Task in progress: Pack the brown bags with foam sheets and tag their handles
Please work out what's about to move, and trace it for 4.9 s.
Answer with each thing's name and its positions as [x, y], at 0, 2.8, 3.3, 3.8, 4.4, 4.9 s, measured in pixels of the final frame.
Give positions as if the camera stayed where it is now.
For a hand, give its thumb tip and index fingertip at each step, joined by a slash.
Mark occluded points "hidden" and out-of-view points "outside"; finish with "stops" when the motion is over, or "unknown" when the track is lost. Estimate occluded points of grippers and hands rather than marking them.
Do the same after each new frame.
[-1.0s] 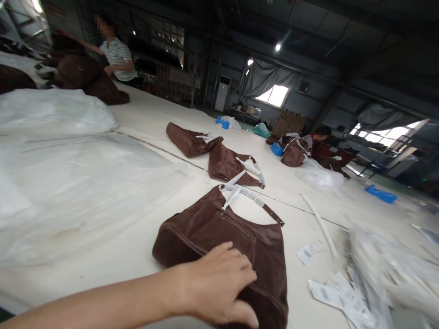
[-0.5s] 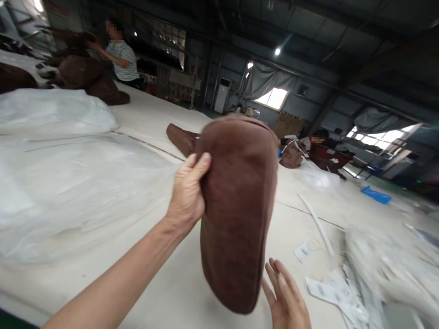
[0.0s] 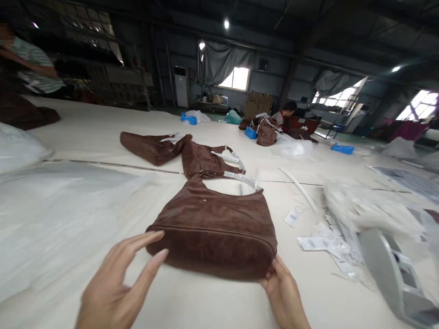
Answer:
brown shoulder bag: [214, 228] [207, 245] [201, 247] [200, 233] [187, 244] [175, 266]
white barcode hang tag: [293, 217] [293, 217] [293, 217] [293, 217] [291, 222] [276, 231]
left hand: [163, 265]/[161, 240] [280, 226]/[271, 229] [276, 224]/[270, 227] [273, 221]/[267, 228] [268, 218]/[265, 224] [266, 217]/[265, 220]
right hand: [270, 254]/[266, 244] [237, 315]/[244, 270] [276, 267]/[269, 270] [300, 204]/[303, 207] [306, 208]/[308, 213] [274, 216]/[277, 223]

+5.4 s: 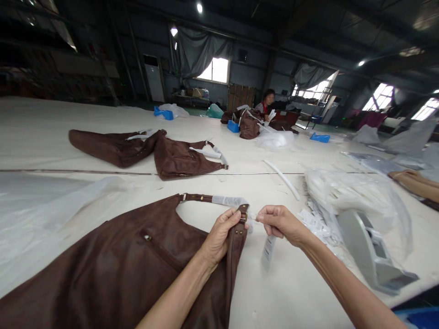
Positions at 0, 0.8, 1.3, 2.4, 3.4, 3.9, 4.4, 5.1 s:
brown shoulder bag: [134, 270] [134, 268] [126, 278] [141, 262] [158, 253] [166, 247] [164, 248] [162, 249]
white barcode hang tag: [269, 249] [258, 258] [258, 256] [252, 258] [262, 242] hidden hidden hidden
left hand: [243, 213]/[243, 214] [241, 214]/[244, 210] [241, 214]/[240, 218] [245, 217]/[244, 211] [247, 210]/[244, 216] [255, 210]/[251, 217] stops
right hand: [259, 216]/[261, 223] [248, 217]/[246, 219] [252, 221]/[251, 223] [251, 218]/[250, 223] [265, 225]/[259, 221] [257, 218]/[256, 222] [260, 218]/[258, 223] [257, 219]/[253, 222]

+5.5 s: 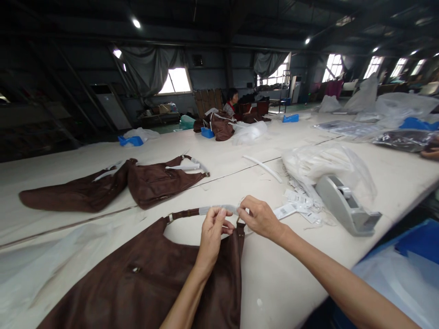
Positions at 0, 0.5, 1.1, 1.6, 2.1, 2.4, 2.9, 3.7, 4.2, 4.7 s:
brown shoulder bag: [147, 283] [142, 298] [147, 289] [151, 286] [147, 288] [147, 288] [147, 288] [149, 294] [147, 292] [140, 295]
white barcode hang tag: [248, 228] [251, 228] [253, 240] [275, 230] [255, 219] [251, 221] [245, 223] [275, 254] [254, 235] [265, 191]
left hand: [227, 211]/[229, 214] [245, 213]/[244, 217] [237, 209]/[238, 214] [253, 218]/[257, 211] [262, 226]/[262, 209] [256, 223]/[256, 204] [251, 222]/[255, 225] [241, 226]/[251, 220] [230, 205]/[233, 206] [218, 193]/[219, 185]
right hand: [240, 209]/[240, 216] [244, 209]/[244, 213] [258, 241]/[255, 231] [276, 231]/[279, 235] [259, 221]/[251, 225] [255, 227]/[249, 221] [265, 235]/[267, 233] [270, 253]/[263, 249] [253, 239]/[249, 240] [264, 197]/[263, 198]

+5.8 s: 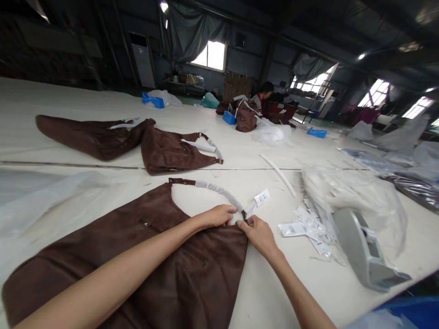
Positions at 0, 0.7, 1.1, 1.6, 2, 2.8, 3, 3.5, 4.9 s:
brown shoulder bag: [147, 270] [161, 262] [162, 263] [162, 274] [201, 268] [195, 248] [195, 249] [192, 254] [189, 258]
left hand: [231, 217]/[240, 213] [246, 222]/[249, 220] [237, 218]/[232, 215] [130, 240]/[141, 219] [120, 325]/[140, 281] [199, 183]/[202, 178] [199, 183]/[199, 183] [172, 187]/[172, 188] [155, 319]/[172, 278]
right hand: [239, 220]/[246, 227] [246, 223]/[248, 222] [247, 222]/[248, 224] [245, 271]/[246, 263] [251, 220]/[253, 216] [237, 189]/[240, 183] [233, 190]/[236, 188] [235, 191]/[235, 192] [258, 316]/[259, 277]

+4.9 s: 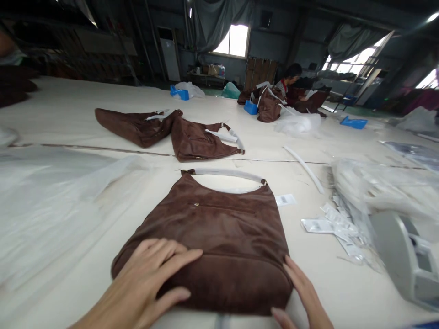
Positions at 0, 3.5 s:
brown shoulder bag: [213, 238] [245, 214]
right hand: [278, 299]/[280, 265] outside

